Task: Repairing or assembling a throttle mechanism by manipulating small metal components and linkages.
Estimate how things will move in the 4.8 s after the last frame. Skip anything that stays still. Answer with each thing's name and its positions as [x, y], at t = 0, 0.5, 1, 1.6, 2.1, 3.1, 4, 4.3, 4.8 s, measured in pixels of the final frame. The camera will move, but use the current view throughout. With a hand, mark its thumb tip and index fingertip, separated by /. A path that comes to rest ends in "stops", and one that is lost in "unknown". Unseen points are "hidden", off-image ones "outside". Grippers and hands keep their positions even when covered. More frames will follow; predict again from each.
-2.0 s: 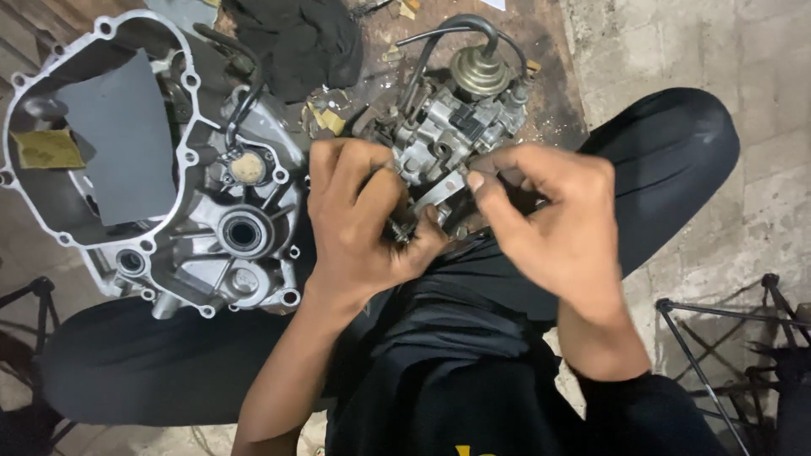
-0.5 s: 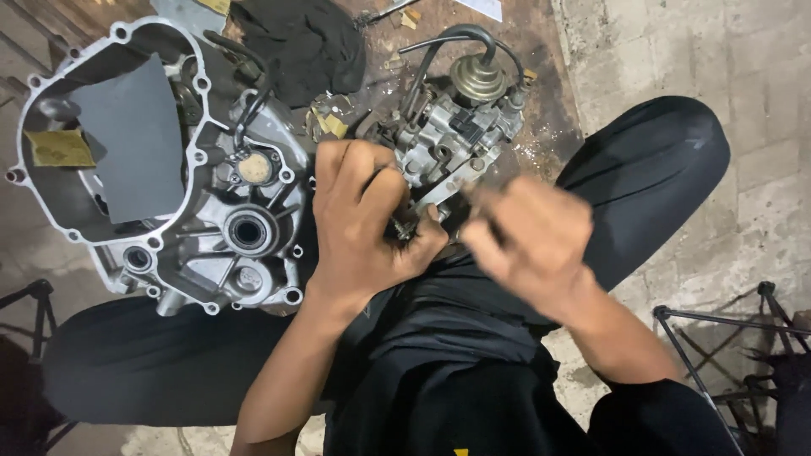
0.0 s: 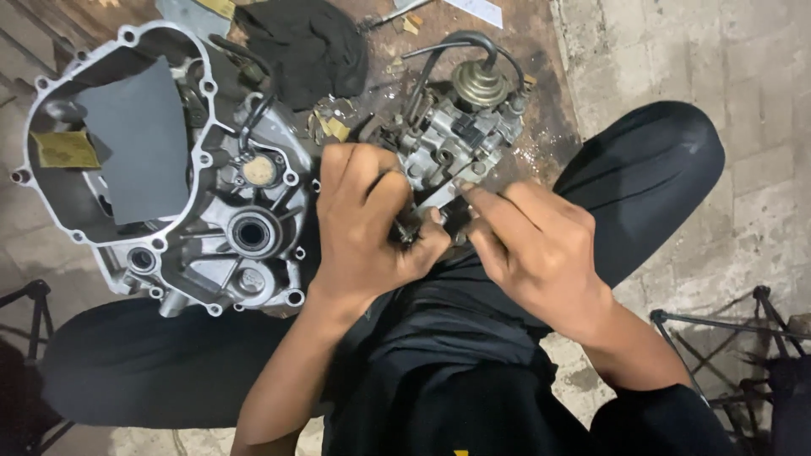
metal carburetor assembly with throttle linkage: [449, 152] [451, 150] [450, 153] [453, 151] [454, 153] [452, 160] [454, 151] [461, 146] [466, 148]
left hand: [439, 215]/[405, 206] [440, 211]/[407, 207] [439, 212]/[407, 205] [442, 215]/[408, 208] [435, 214]/[408, 209] [432, 208]/[394, 235] [443, 214]/[408, 209] [452, 222]/[409, 206] [431, 234]/[415, 209]
right hand: [478, 210]/[469, 190] [483, 211]/[455, 162] [494, 249]/[465, 194] [499, 237]/[470, 179] [520, 251]/[494, 220] [504, 246]/[482, 227] [532, 234]/[514, 197] [483, 246]/[457, 193] [480, 236]/[459, 184]

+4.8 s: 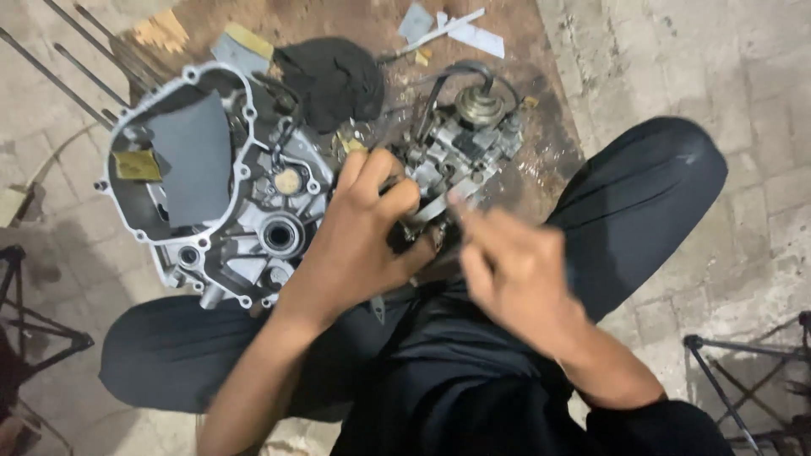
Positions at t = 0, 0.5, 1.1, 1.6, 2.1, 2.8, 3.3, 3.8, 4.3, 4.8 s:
metal carburetor assembly with throttle linkage: [455, 163] [449, 156] [452, 154] [447, 156] [450, 149] [446, 147] [448, 152] [459, 155] stops
left hand: [429, 237]/[413, 214] [436, 235]/[401, 221] [438, 230]/[395, 223] [436, 234]/[396, 221] [425, 227]/[391, 213] [426, 221]/[393, 198] [437, 218]/[396, 187] [434, 224]/[400, 194] [441, 244]/[416, 173] [437, 248]/[424, 169]
right hand: [474, 239]/[451, 193] [483, 223]/[457, 184] [474, 215]/[451, 200] [466, 217]/[443, 207] [448, 224]/[420, 224] [450, 215]/[430, 205] [452, 213]/[444, 200] [458, 227]/[439, 214] [451, 230]/[438, 230] [472, 210]/[462, 216]

